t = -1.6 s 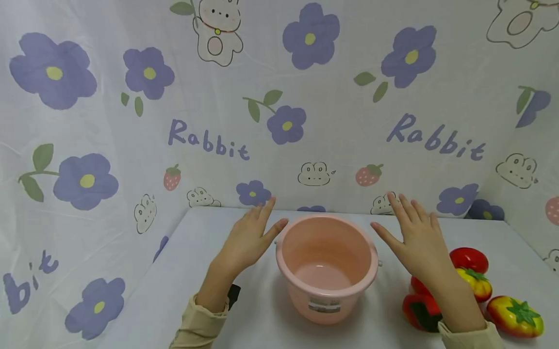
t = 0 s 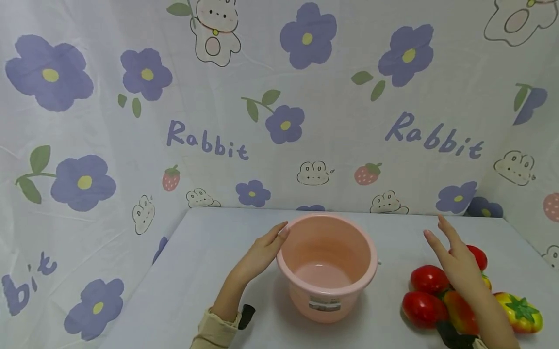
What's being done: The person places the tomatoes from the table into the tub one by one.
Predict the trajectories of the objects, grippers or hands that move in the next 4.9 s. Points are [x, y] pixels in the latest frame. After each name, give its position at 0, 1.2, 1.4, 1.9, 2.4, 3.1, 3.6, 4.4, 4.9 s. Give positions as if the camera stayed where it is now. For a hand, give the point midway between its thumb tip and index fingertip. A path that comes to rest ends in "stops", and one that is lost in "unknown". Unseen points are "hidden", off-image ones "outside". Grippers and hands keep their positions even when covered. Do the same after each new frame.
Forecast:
red and yellow tomato: [518, 313] [518, 313] [523, 315] [534, 320] [522, 304] [508, 282] [487, 258] [451, 227] [423, 209]
right hand: [424, 220] [505, 263] unknown

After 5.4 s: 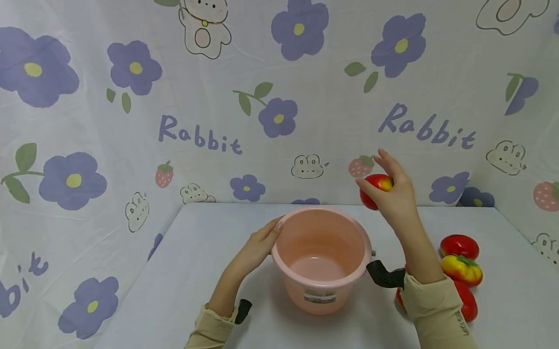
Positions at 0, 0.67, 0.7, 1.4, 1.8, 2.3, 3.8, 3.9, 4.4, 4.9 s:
red and yellow tomato: [377, 192] [332, 188] [330, 188] [306, 192] [297, 195] [324, 262] stops
right hand: [367, 166] [322, 163] [320, 163] [296, 169] [288, 173] [287, 172] [342, 168] [347, 168] [367, 172] [388, 186]

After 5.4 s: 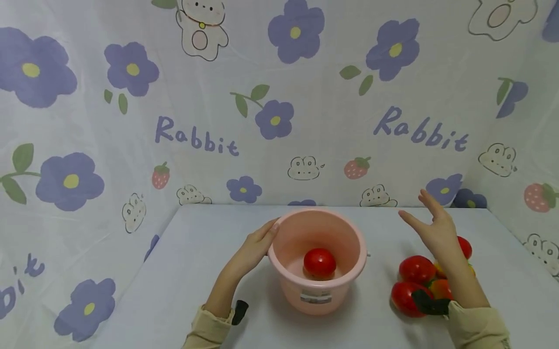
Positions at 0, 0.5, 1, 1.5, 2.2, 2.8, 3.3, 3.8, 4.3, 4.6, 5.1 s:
red and yellow tomato: [465, 247] [465, 247] [465, 247] [465, 247] [446, 246] [448, 244] [453, 232] [447, 211] [432, 191] [419, 181] [392, 167]
right hand: [404, 197] [433, 206] [459, 218] [455, 232] [451, 234] [452, 232] [457, 222] [450, 201] [437, 182] [423, 173] [398, 160]

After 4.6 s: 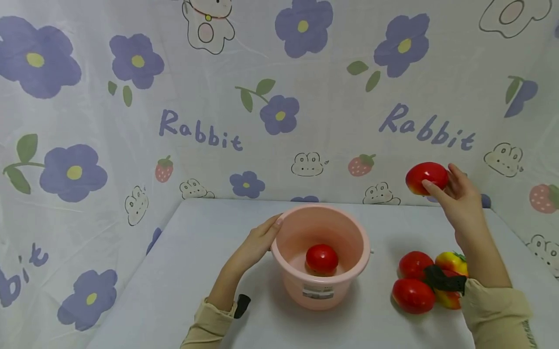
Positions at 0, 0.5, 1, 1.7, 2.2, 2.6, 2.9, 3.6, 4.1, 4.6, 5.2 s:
red and yellow tomato: [427, 178] [400, 164] [368, 160] [327, 165] [308, 173] [300, 184] [301, 203] [318, 275] stops
right hand: [429, 171] [404, 158] [375, 156] [334, 160] [317, 165] [308, 174] [307, 175] [315, 164] [339, 164] [366, 177] [397, 201]

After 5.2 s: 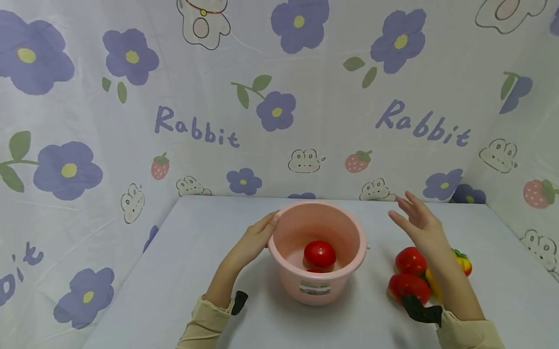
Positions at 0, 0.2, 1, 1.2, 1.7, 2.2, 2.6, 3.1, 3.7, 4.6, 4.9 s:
red and yellow tomato: [462, 262] [462, 262] [462, 262] [450, 258] [467, 261] [473, 260] [471, 259] [473, 247] [458, 217] [410, 171] [389, 158]
right hand: [393, 198] [407, 209] [445, 232] [447, 236] [461, 246] [467, 247] [467, 248] [468, 236] [453, 209] [406, 168] [387, 157]

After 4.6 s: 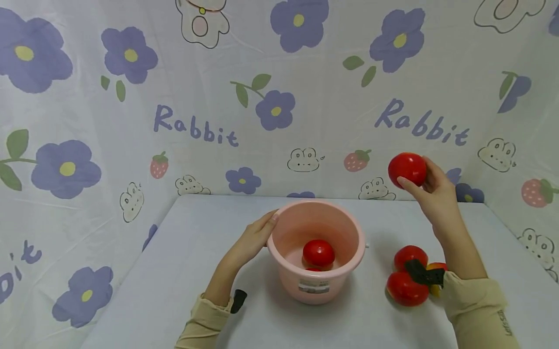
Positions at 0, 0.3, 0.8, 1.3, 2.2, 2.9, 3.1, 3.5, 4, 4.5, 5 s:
red and yellow tomato: [408, 171] [387, 158] [353, 150] [322, 155] [298, 192] [293, 256] stops
right hand: [405, 167] [386, 156] [355, 150] [326, 156] [301, 183] unknown

